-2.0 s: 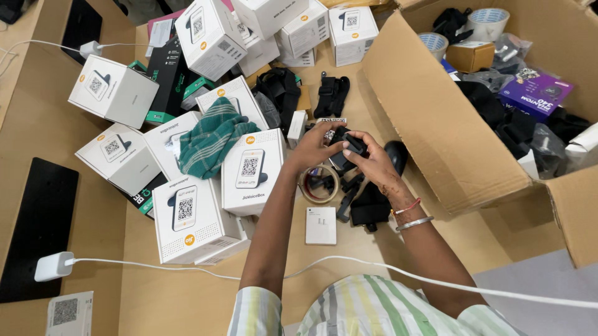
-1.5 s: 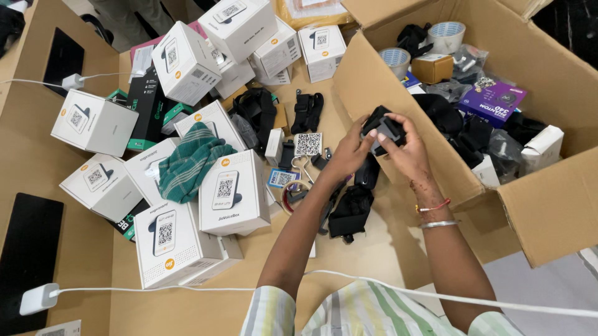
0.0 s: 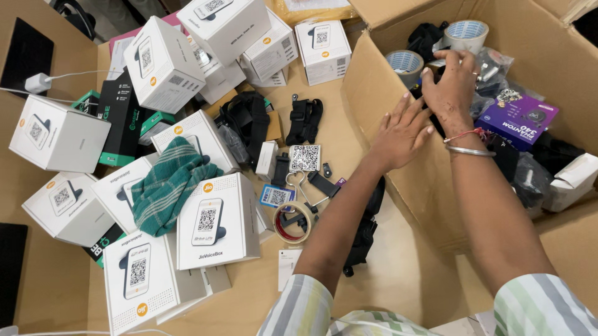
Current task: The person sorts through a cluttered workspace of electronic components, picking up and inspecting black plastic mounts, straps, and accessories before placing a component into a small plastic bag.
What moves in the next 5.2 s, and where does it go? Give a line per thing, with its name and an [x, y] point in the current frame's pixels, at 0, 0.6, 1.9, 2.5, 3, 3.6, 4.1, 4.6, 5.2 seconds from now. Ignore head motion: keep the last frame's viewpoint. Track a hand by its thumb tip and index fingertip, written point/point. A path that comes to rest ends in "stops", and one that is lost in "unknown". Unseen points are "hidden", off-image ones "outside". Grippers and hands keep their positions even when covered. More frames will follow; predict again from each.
black elastic head strap with mount: [304, 120] [304, 120] [313, 132] [290, 143] [254, 170] [270, 184] [267, 196] [268, 199] [271, 203]
left hand: [431, 131]/[431, 110] [296, 157]/[292, 143] [289, 147]/[280, 128] [262, 138]/[255, 119] [238, 184]/[227, 176] [256, 199]/[251, 179] [261, 196]/[254, 174] [262, 194]/[259, 183] [263, 199]/[265, 186]
right hand: [429, 73]/[440, 57] [333, 136]/[328, 130] [316, 129]/[319, 123] [298, 182]/[299, 169] [260, 201]/[262, 187] [266, 197]/[274, 182] [265, 201]/[265, 189] [263, 201]/[270, 196] [267, 201]/[279, 194]

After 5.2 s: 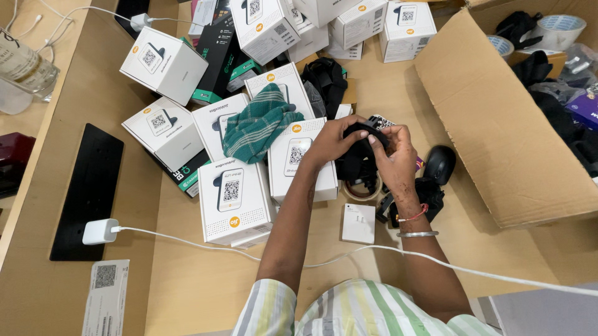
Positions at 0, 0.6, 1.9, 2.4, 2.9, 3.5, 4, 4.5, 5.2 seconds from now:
black elastic head strap with mount: [359, 149] [362, 146] [360, 149] [365, 149] [358, 140] [367, 143] [381, 140] [381, 136] [373, 135]
left hand: [367, 136]/[369, 126] [359, 127]/[364, 127] [367, 144]/[370, 130] [372, 142]/[353, 131] [362, 134]/[355, 124] [370, 149]/[377, 133] [370, 148]/[376, 142] [374, 143]/[365, 121] [369, 143]/[365, 114]
right hand: [371, 138]/[383, 133] [378, 136]/[371, 125] [375, 147]/[371, 142] [380, 139]/[382, 133] [367, 143]/[366, 140] [381, 137]/[373, 138] [396, 138]/[388, 135] [394, 137]/[389, 129] [381, 139]/[380, 135]

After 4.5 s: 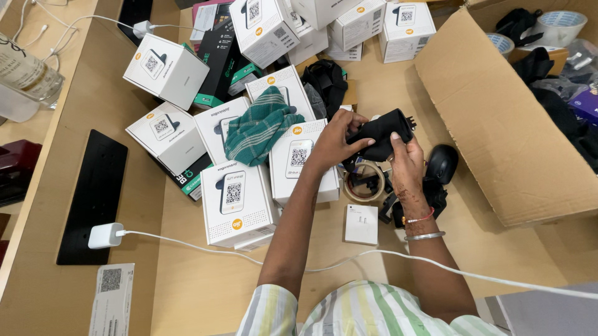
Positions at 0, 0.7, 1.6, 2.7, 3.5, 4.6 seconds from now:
black elastic head strap with mount: [381, 134] [373, 133] [374, 134] [359, 137] [365, 138] [365, 142]
left hand: [374, 142]/[365, 120] [369, 142]/[365, 113] [363, 134]/[361, 106] [358, 134]/[354, 112] [364, 140]/[361, 119] [356, 144]/[362, 130]
right hand: [395, 135]/[390, 128] [382, 137]/[381, 134] [385, 135]/[391, 142] [359, 140]/[370, 128] [366, 143]/[373, 135] [373, 148]/[368, 145]

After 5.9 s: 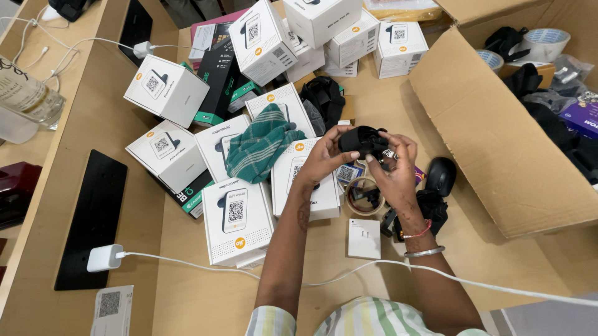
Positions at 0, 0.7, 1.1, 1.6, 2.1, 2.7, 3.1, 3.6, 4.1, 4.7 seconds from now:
black elastic head strap with mount: [363, 142] [363, 145] [368, 144] [421, 141] [532, 110] [561, 88] [574, 81] [579, 78] [571, 80] [594, 71]
left hand: [357, 156]/[356, 131] [354, 157]/[357, 131] [363, 150]/[360, 127] [413, 143]/[405, 123] [510, 111]/[491, 86] [535, 130]/[524, 110] [538, 130]/[527, 116] [539, 129]/[530, 117] [539, 129]/[531, 115] [542, 131]/[536, 113]
right hand: [368, 159]/[385, 130] [366, 161]/[379, 138] [372, 153]/[377, 137] [420, 145]/[427, 127] [520, 112]/[532, 96] [569, 81]/[565, 84] [590, 71]/[578, 77] [591, 72]/[583, 77] outside/[571, 78] [580, 85]/[581, 92]

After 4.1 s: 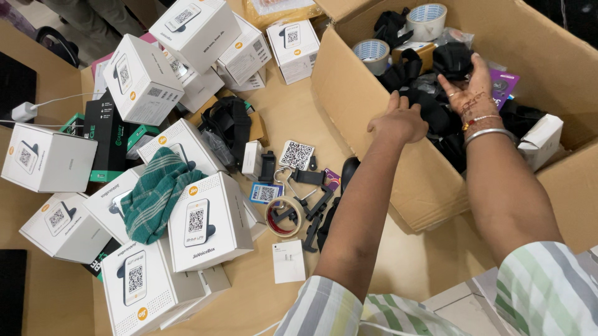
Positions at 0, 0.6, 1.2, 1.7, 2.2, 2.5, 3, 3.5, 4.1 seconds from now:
black elastic head strap with mount: [452, 62] [470, 49] stops
left hand: [422, 124]/[417, 107] [424, 125]/[421, 105] [424, 121]/[423, 93] [421, 140]/[420, 115] [293, 157]/[292, 140] [259, 153]/[249, 140] [258, 149]/[253, 143] [248, 157]/[246, 147] [232, 138]/[233, 127]
right hand: [478, 50]/[459, 56] [467, 62]/[473, 66] [458, 29]/[449, 34] [398, 57]/[395, 58] [377, 89]/[375, 85] [331, 119]/[329, 113] [286, 185]/[283, 174] [287, 191]/[285, 183] [288, 192]/[285, 185]

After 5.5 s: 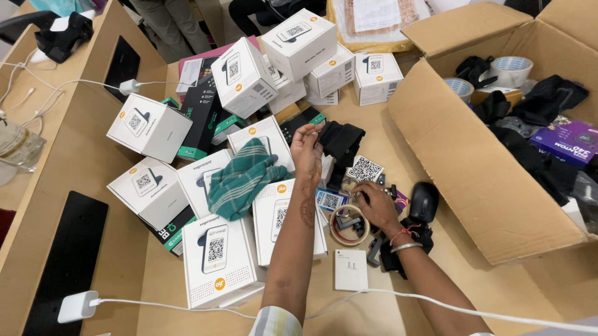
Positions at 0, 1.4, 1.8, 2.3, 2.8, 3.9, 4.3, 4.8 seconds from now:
black wrist strap with square plastic mount: [340, 143] [357, 177] [352, 165] [351, 159] [348, 146] [369, 166] [387, 172] [393, 171]
left hand: [315, 133]/[312, 127] [362, 181]/[357, 162] [358, 152]/[357, 146] [343, 135]/[351, 133] [337, 133]/[334, 123] [358, 163]/[364, 138] [371, 154]/[371, 154] [358, 139]/[346, 124]
right hand: [358, 195]/[355, 192] [361, 193]/[374, 175] [358, 190]/[370, 172] [359, 186]/[370, 171] [375, 173]/[378, 162] [376, 173]/[371, 172] [396, 174]/[391, 168] [404, 172]/[401, 165]

